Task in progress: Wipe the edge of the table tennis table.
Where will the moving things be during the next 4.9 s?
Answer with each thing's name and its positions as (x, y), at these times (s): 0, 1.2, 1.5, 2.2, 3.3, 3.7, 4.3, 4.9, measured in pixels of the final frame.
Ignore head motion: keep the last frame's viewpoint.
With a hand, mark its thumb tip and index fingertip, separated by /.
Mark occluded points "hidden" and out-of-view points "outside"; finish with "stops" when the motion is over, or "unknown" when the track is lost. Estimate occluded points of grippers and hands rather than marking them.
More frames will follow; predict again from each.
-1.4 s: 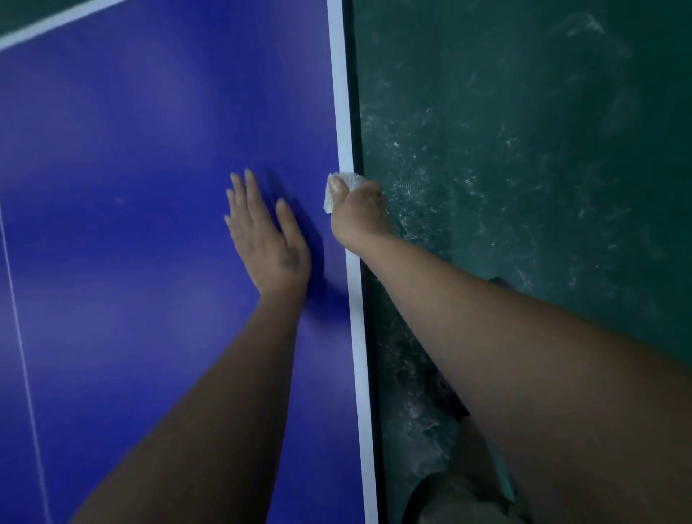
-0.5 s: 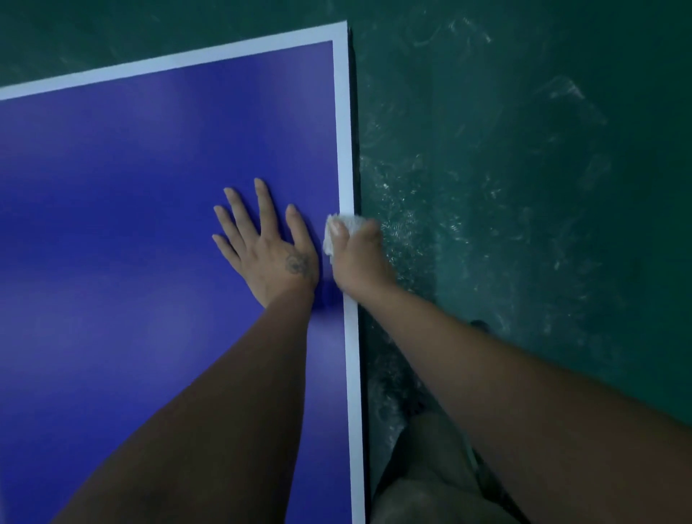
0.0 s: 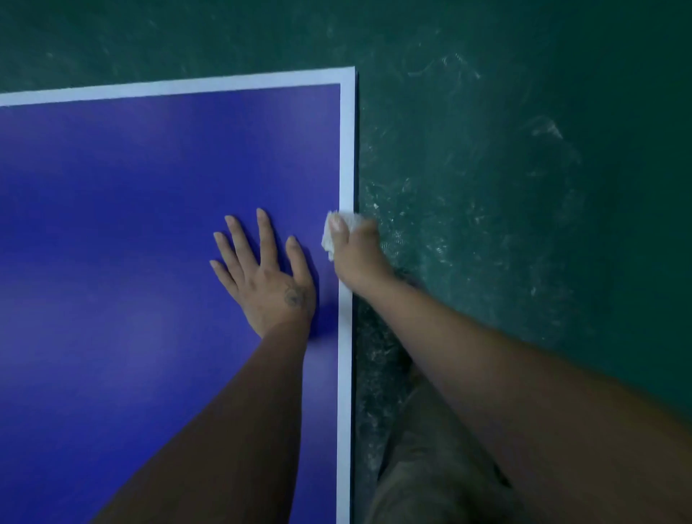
white rag: (341, 230) (343, 111) (341, 79) (332, 104) (225, 112) (240, 104) (165, 105) (88, 116)
left hand: (284, 242)/(253, 215) (258, 236)/(226, 220) (204, 153)/(167, 181) (207, 152)/(170, 178) (210, 161)/(173, 182) (208, 161)/(171, 181) (24, 136)/(3, 162) (27, 139)/(3, 163)
right hand: (334, 212)/(342, 230) (333, 99)/(356, 99) (330, 65)/(352, 57) (319, 97)/(327, 95) (205, 108)/(231, 110) (218, 101)/(243, 107) (140, 101)/(173, 107) (65, 114)/(104, 125)

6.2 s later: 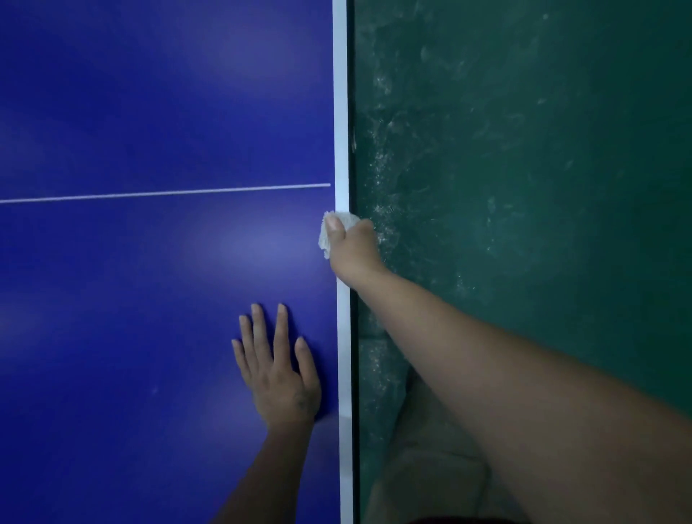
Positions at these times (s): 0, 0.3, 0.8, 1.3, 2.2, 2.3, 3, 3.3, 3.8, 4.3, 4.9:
white rag: (337, 229) (339, 241) (340, 176) (339, 166) (335, 0) outside outside outside outside outside outside
left hand: (293, 340)/(275, 310) (277, 146)/(256, 114) (278, 54)/(247, 25) (278, 53)/(246, 26) (277, 59)/(249, 29) (275, 61)/(248, 33) outside outside outside outside outside
right hand: (333, 215)/(352, 227) (334, 223)/(348, 236) (331, 160)/(343, 175) (331, 143)/(348, 166) outside/(346, 5) outside outside outside outside outside outside

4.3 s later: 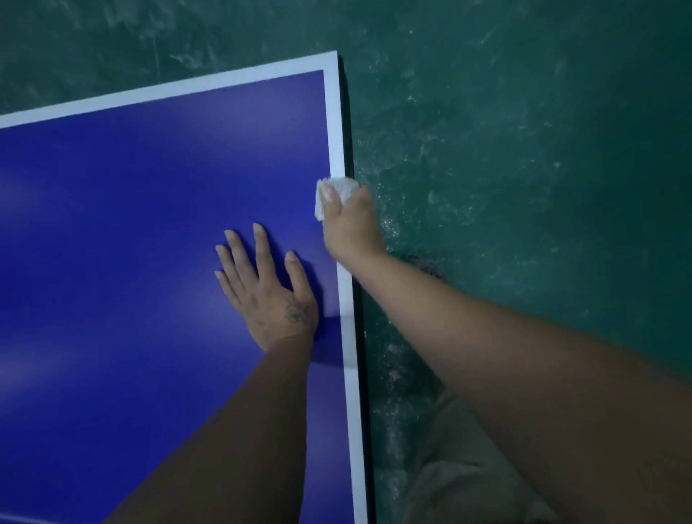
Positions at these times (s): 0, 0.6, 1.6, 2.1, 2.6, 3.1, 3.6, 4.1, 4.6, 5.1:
white rag: (335, 194) (332, 138) (323, 71) (265, 102) (221, 103) (215, 108) (189, 105) (176, 108) (150, 113) (122, 111)
left hand: (282, 255)/(247, 230) (280, 258)/(250, 235) (184, 136)/(147, 157) (184, 137)/(150, 159) (183, 141)/(149, 158) (186, 147)/(150, 160) (189, 147)/(155, 162) (186, 147)/(154, 164) (94, 154)/(67, 174) (13, 155)/outside
right hand: (327, 182)/(345, 191) (321, 123)/(342, 128) (309, 54)/(322, 62) (249, 94)/(266, 92) (205, 95)/(233, 98) (197, 101)/(219, 98) (169, 102)/(196, 104) (157, 105)/(179, 103) (128, 112)/(157, 116) (110, 116)/(127, 117)

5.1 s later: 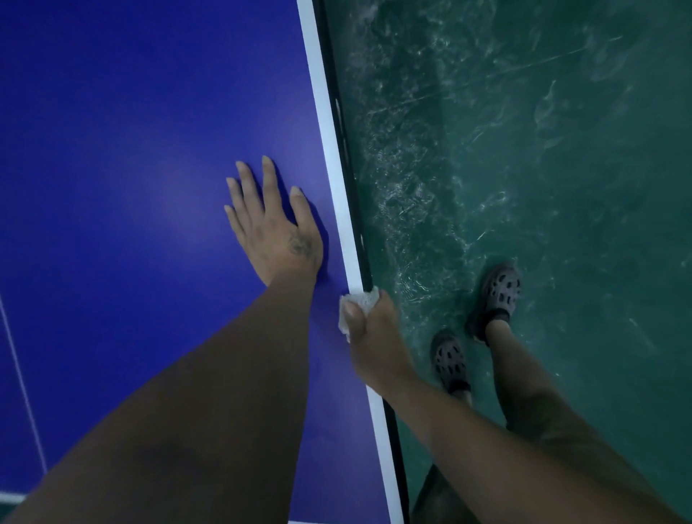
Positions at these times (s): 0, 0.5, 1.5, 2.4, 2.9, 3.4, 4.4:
white rag: (358, 309) (347, 237) (319, 93) (312, 55) outside outside outside
left hand: (289, 190)/(258, 160) (285, 195)/(257, 162) (282, 193)/(256, 163) outside outside outside outside
right hand: (348, 302)/(355, 307) (337, 222)/(356, 222) (306, 72)/(325, 91) (300, 24)/(330, 46) outside outside outside

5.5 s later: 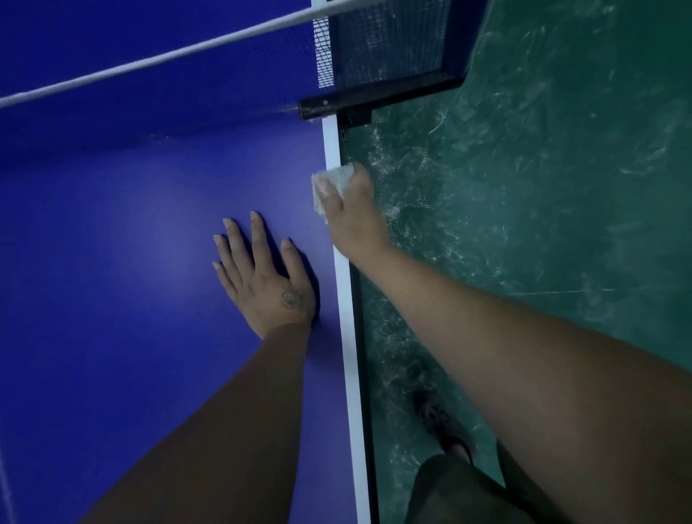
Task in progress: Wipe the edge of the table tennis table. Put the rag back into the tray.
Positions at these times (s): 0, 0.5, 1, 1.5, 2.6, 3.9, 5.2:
white rag: (333, 187) (330, 183) (333, 186) (416, 259) outside outside hidden
left hand: (278, 244)/(245, 219) (277, 244)/(244, 219) (277, 243)/(245, 219) (280, 244)/(250, 221) outside outside unknown
right hand: (320, 179)/(338, 174) (317, 179)/(350, 156) (320, 180)/(341, 173) (397, 256)/(408, 235) outside outside unknown

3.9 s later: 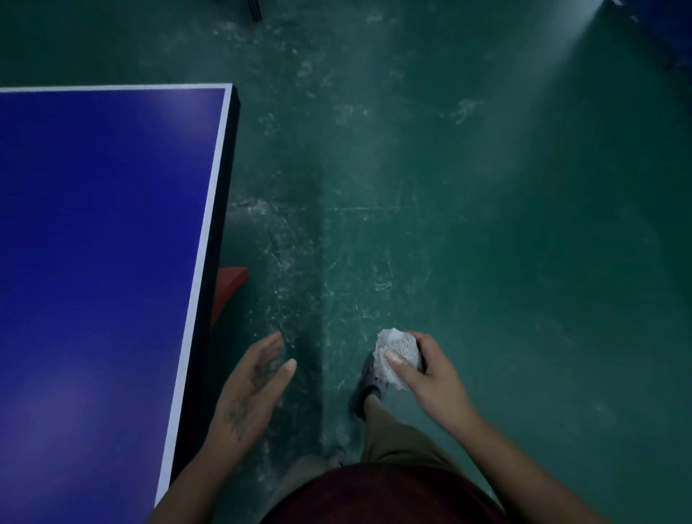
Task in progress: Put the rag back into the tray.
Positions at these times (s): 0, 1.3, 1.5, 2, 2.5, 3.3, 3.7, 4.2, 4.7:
white rag: (397, 358) (354, 40) (364, 13) outside outside outside outside outside outside
left hand: (292, 368)/(283, 334) (290, 40)/(286, 38) (305, 5)/(299, 6) outside outside outside outside outside outside
right hand: (389, 358)/(396, 344) (349, 27)/(356, 44) (360, 2)/(364, 18) outside outside outside outside outside outside

